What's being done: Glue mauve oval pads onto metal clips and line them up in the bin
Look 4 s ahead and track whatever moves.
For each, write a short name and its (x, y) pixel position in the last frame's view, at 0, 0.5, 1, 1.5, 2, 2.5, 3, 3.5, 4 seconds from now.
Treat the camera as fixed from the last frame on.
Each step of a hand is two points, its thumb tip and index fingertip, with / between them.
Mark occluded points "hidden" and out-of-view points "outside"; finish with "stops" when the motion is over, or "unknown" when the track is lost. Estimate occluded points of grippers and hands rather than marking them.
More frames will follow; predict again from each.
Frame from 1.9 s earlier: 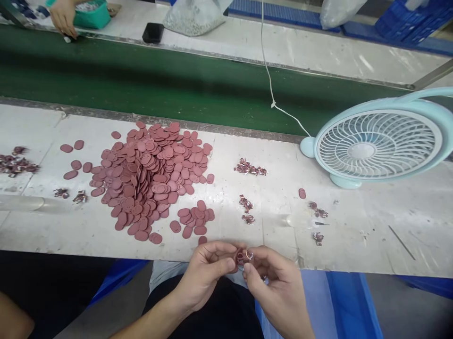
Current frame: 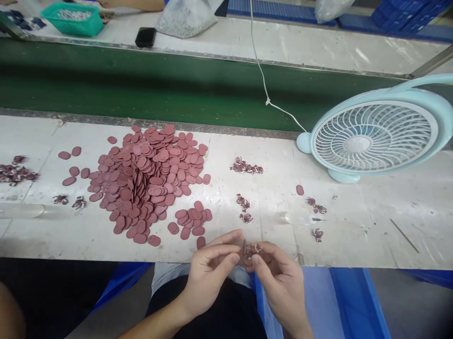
clear glue bottle: (291, 218) (291, 218) (291, 218) (291, 218) (291, 218) (291, 218) (291, 218) (294, 220) (295, 248)
mauve oval pad: (246, 250) (321, 277) (288, 272) hidden hidden hidden hidden hidden hidden
metal clip: (256, 250) (327, 283) (293, 277) (293, 276) hidden hidden hidden hidden hidden
mauve oval pad: hidden hidden (207, 223) (208, 225) (204, 234) (210, 240) (211, 238) (233, 253) (240, 260)
left hand: (235, 253)/(241, 249) (202, 209)/(205, 207) (203, 221)/(213, 216) (205, 228)/(212, 215) (200, 234)/(206, 223) (208, 239)/(213, 227) (208, 238)/(213, 227) (227, 253)/(235, 242) (243, 275)/(243, 245)
right hand: (255, 256)/(253, 250) (328, 284)/(326, 283) (288, 271)/(290, 270) (286, 268)/(289, 267) (309, 270)/(304, 276) (278, 271)/(282, 274) (292, 267)/(294, 275) (317, 219)/(297, 213) (306, 250)/(280, 236)

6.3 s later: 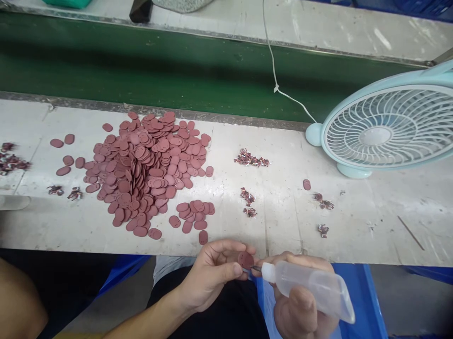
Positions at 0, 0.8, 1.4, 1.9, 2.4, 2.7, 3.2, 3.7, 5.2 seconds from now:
clear glue bottle: hidden (301, 216) (301, 216) (301, 216) (301, 216) (301, 216) (301, 216) (301, 216) (320, 243)
mauve oval pad: (246, 260) (222, 246) (236, 253) (238, 252) (240, 249) (240, 247) (313, 258) (312, 270) hidden
metal clip: (250, 211) (249, 212) (246, 252) (246, 250) (248, 246) (247, 242) (321, 265) (311, 279) hidden
mauve oval pad: hidden hidden hidden hidden hidden hidden hidden (210, 217) (244, 251)
left hand: (244, 270)/(243, 249) (216, 248)/(220, 237) (229, 258)/(230, 244) (238, 258)/(234, 260) (238, 257)/(238, 261) (238, 253)/(239, 256) (211, 216)/(216, 206) (225, 217)/(230, 216) (240, 256)/(246, 239)

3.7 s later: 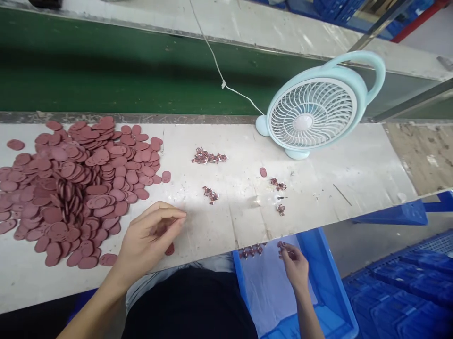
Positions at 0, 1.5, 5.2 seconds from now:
clear glue bottle: (261, 201) (269, 223) hidden
mauve oval pad: (163, 226) (202, 250) (200, 257)
left hand: (181, 222)/(186, 219) (198, 256)/(203, 238) (198, 263)/(199, 247)
right hand: (282, 245)/(283, 245) (278, 214)/(258, 211) unknown

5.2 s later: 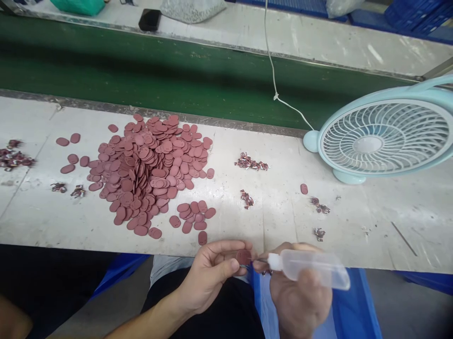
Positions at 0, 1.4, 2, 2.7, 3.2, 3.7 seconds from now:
mauve oval pad: (243, 256) (236, 251) (238, 251) (241, 249) (324, 287) (289, 277)
metal clip: (248, 202) (243, 250) (244, 249) (250, 248) (331, 294) (293, 287)
left hand: (240, 262)/(243, 246) (232, 257)/(232, 243) (237, 257)/(235, 260) (240, 255)/(240, 257) (236, 243)/(241, 241) (236, 246)/(245, 243)

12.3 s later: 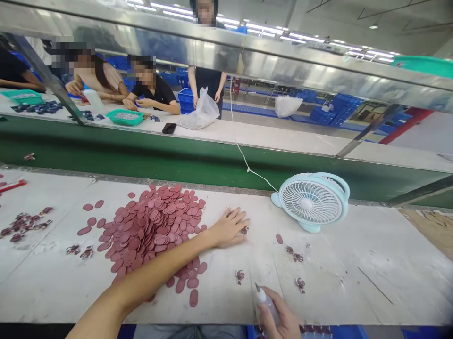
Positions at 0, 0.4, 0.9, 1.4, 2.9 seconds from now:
clear glue bottle: hidden (264, 299) (299, 302) (281, 308) (239, 280)
bunch of metal clips: (243, 229) (232, 224) stops
mauve oval pad: hidden hidden (209, 265) (213, 299) hidden
left hand: (248, 241)/(250, 223) (207, 268)/(208, 267) (212, 270)/(220, 263) (215, 290)/(221, 279) (222, 300)/(234, 296)

